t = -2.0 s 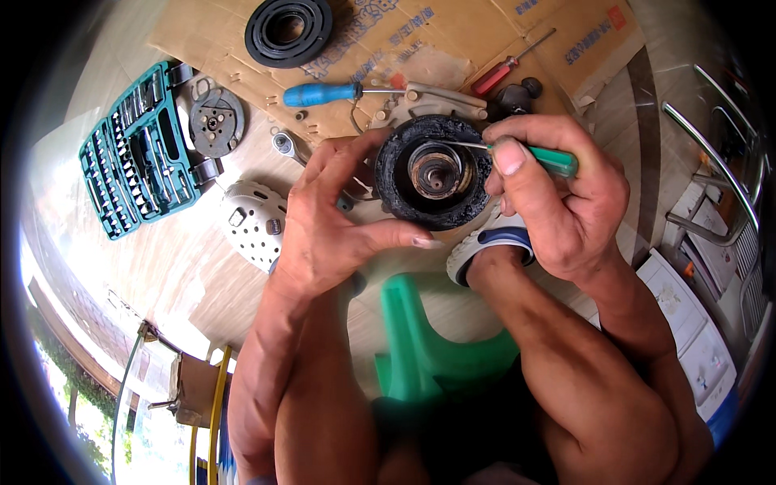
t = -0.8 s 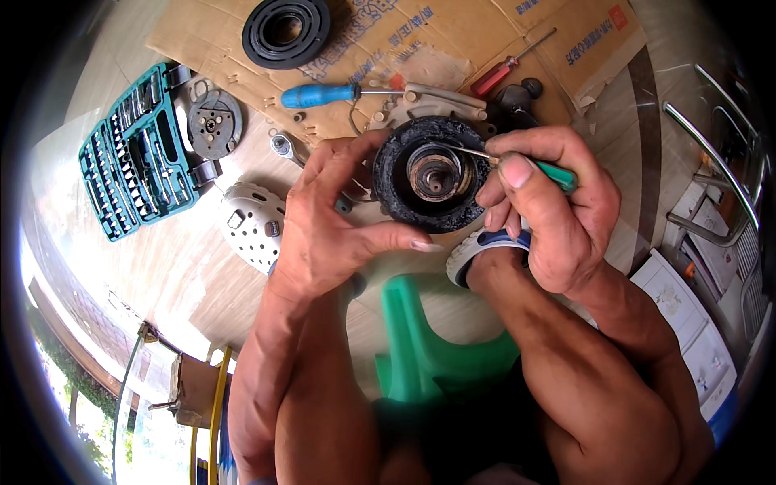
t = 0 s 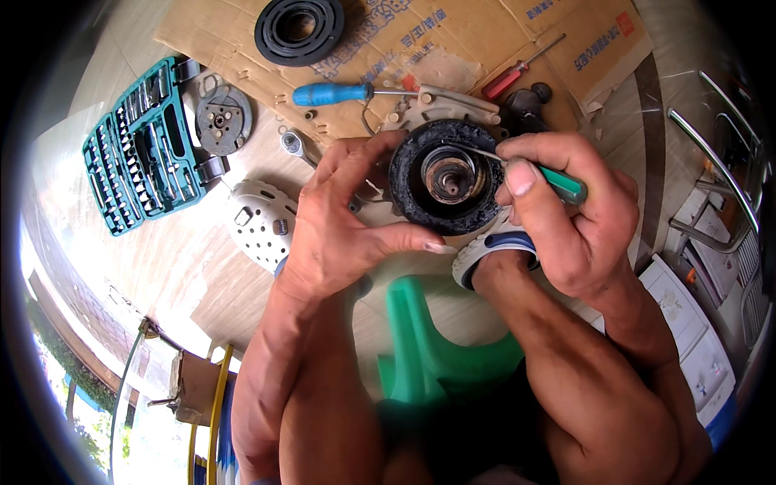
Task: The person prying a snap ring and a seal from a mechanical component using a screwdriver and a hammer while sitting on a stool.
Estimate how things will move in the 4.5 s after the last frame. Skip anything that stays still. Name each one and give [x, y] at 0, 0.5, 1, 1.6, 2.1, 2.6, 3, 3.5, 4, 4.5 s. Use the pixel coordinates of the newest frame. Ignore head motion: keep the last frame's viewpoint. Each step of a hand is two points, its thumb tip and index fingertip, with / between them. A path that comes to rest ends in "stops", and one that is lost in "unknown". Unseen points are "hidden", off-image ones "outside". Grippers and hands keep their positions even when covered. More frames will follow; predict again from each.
green-handled screwdriver: [540, 172] [543, 166] [527, 167] [528, 161] [576, 180] [587, 189] [567, 204] [536, 194] [520, 203] [506, 218]
right hand: [514, 167]/[512, 152] [522, 155]/[513, 154] [538, 156]/[527, 168] [547, 143]/[531, 156] [591, 175]/[582, 161] [561, 183]/[570, 160] [553, 207]/[556, 177] [533, 197]/[524, 167] [515, 205]/[512, 174] [492, 221]/[491, 194]

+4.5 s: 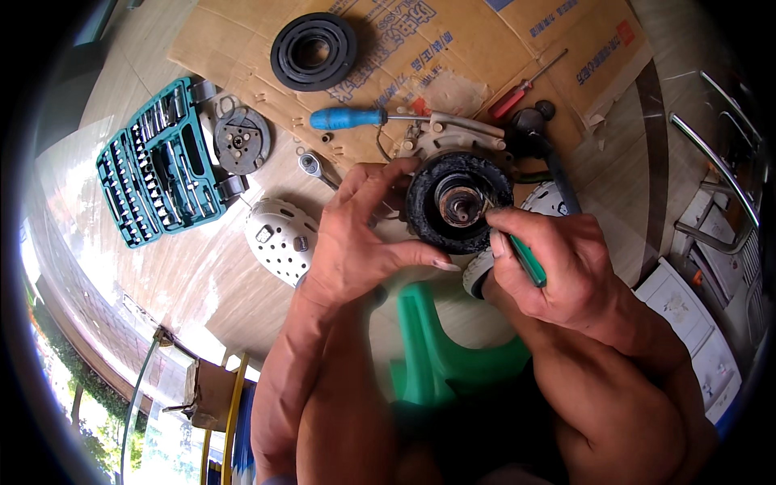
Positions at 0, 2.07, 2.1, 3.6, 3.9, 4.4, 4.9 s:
green-handled screwdriver: [510, 239] [527, 241] [529, 243] [481, 190] [479, 188] [511, 223] [499, 208]
right hand: [498, 240]/[496, 218] [513, 221]/[501, 194] [512, 223]/[500, 193] [513, 243]/[496, 200] [509, 247]/[495, 204] [512, 239]/[504, 210] [518, 228]/[508, 204]

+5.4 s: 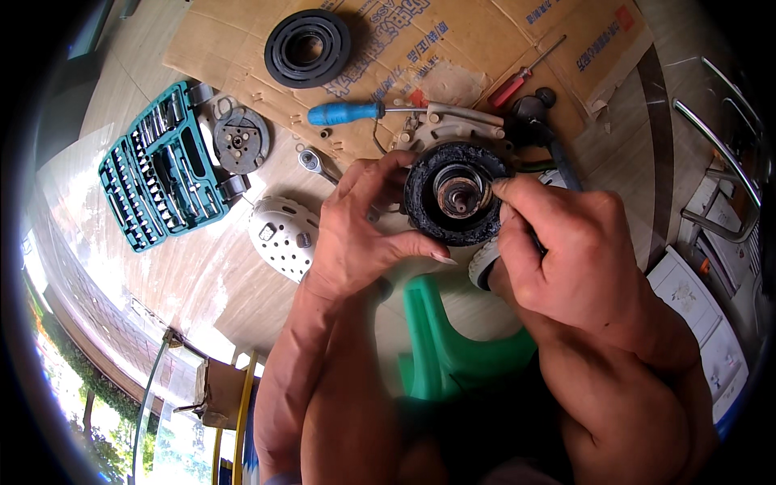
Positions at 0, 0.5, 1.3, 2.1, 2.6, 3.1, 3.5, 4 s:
green-handled screwdriver: [524, 226] [526, 228] [482, 188] [510, 224] [477, 180] [584, 171] [547, 106] [577, 148]
left hand: [446, 255]/[413, 156] [446, 254]/[412, 154] [447, 252]/[410, 156] [442, 255]/[411, 156] [441, 255]/[410, 156] [426, 242]/[389, 156] [391, 167]/[375, 139] [389, 173]/[378, 152]
right hand: [515, 217]/[503, 195] [516, 213]/[505, 197] [500, 240]/[495, 208] [515, 225]/[503, 199] [505, 228]/[493, 198] [571, 182]/[566, 139] [542, 110]/[535, 91] [578, 157]/[571, 134]

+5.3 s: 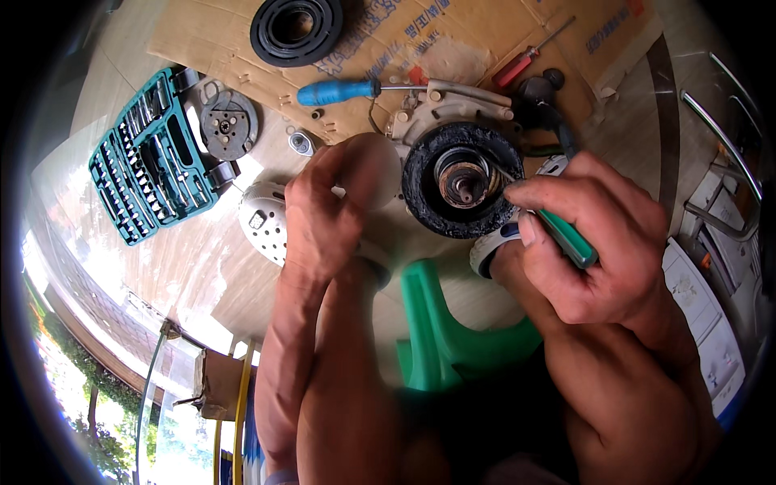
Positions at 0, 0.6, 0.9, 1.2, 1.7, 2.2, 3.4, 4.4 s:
green-handled screwdriver: [538, 215] [525, 233] [526, 239] [528, 222] [511, 231] [508, 240] [511, 230] [513, 237]
left hand: [366, 177]/[367, 143] [371, 176]/[366, 155] [463, 301]/[472, 261] [539, 291]/[577, 265] [502, 265]/[531, 234] [496, 249]/[521, 236] [512, 264]/[535, 246] [503, 231]/[526, 211]
right hand: [541, 216]/[523, 190] [529, 227]/[505, 198] [526, 227]/[503, 196] [522, 234]/[503, 191] [547, 218]/[520, 155] [551, 148]/[569, 131] [551, 142]/[563, 123] [551, 137]/[558, 119]

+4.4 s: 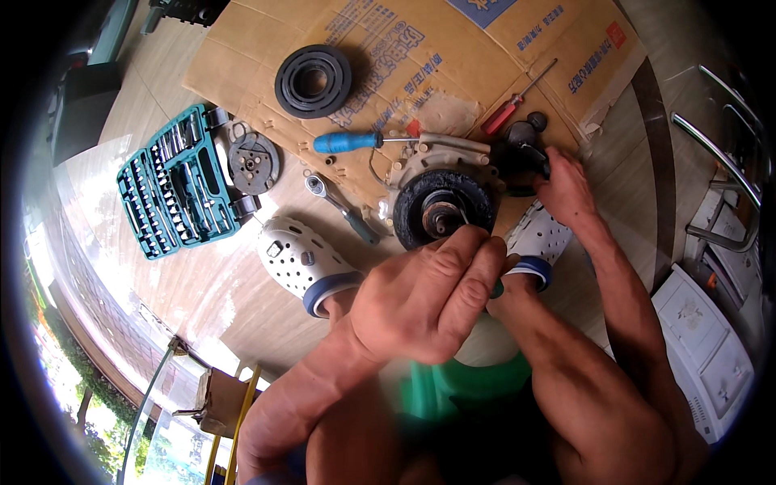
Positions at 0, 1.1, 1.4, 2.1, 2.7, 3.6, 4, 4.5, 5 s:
green-handled screwdriver: [483, 259] [482, 269] [478, 274] [491, 274] [479, 269] [480, 275] [472, 270] [470, 276] [462, 281]
ball-peen hammer: [540, 158] [621, 174] [639, 253] [617, 259] [635, 354] [614, 352] [627, 351] [575, 369] [547, 394]
left hand: [477, 256]/[490, 236] [458, 248]/[477, 223] [454, 258]/[473, 231] [475, 253]/[487, 228] [455, 260]/[479, 228] [451, 263]/[477, 227] [449, 255]/[472, 220] [447, 259]/[471, 229] [448, 267]/[466, 240]
right hand: [540, 177]/[546, 159] [598, 191]/[614, 143] [605, 276]/[623, 210] [597, 293]/[605, 232] [580, 365]/[604, 304] [573, 361]/[601, 336] [571, 350]/[594, 342] [555, 345]/[565, 355] [551, 352]/[545, 365]

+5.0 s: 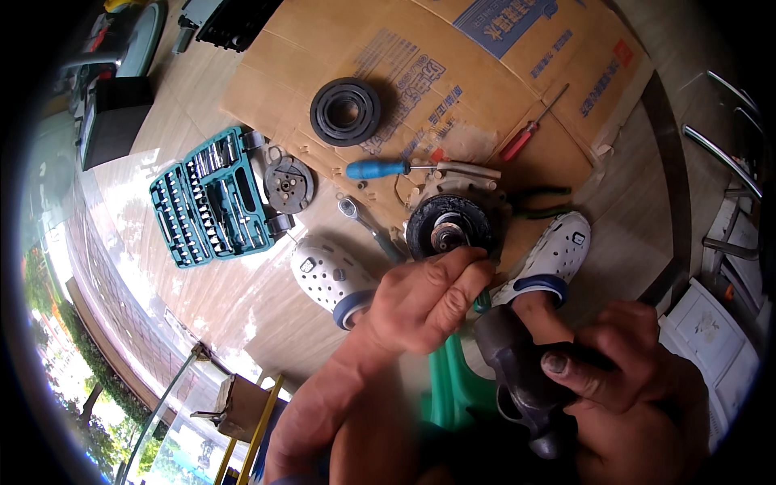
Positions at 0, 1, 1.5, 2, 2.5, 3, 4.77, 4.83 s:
green-handled screwdriver: [480, 293] [468, 285] [465, 284] [475, 285] [479, 289] [471, 288] [287, 276] [310, 276]
ball-peen hammer: [540, 373] [509, 375] [519, 319] [500, 384] [497, 385] [497, 380] [567, 159] [569, 160]
left hand: [468, 281]/[484, 258] [466, 271]/[471, 260] [460, 268]/[473, 254] [468, 269]/[482, 255] [466, 265]/[479, 256] [464, 270]/[475, 256] [293, 269]/[305, 251] [320, 270]/[325, 255]
right hand: [557, 357]/[547, 363] [532, 368]/[500, 388] [535, 339]/[521, 312] [529, 384]/[495, 389] [521, 383]/[489, 390] [527, 373]/[492, 379] [571, 138]/[564, 154] [571, 138]/[565, 154]

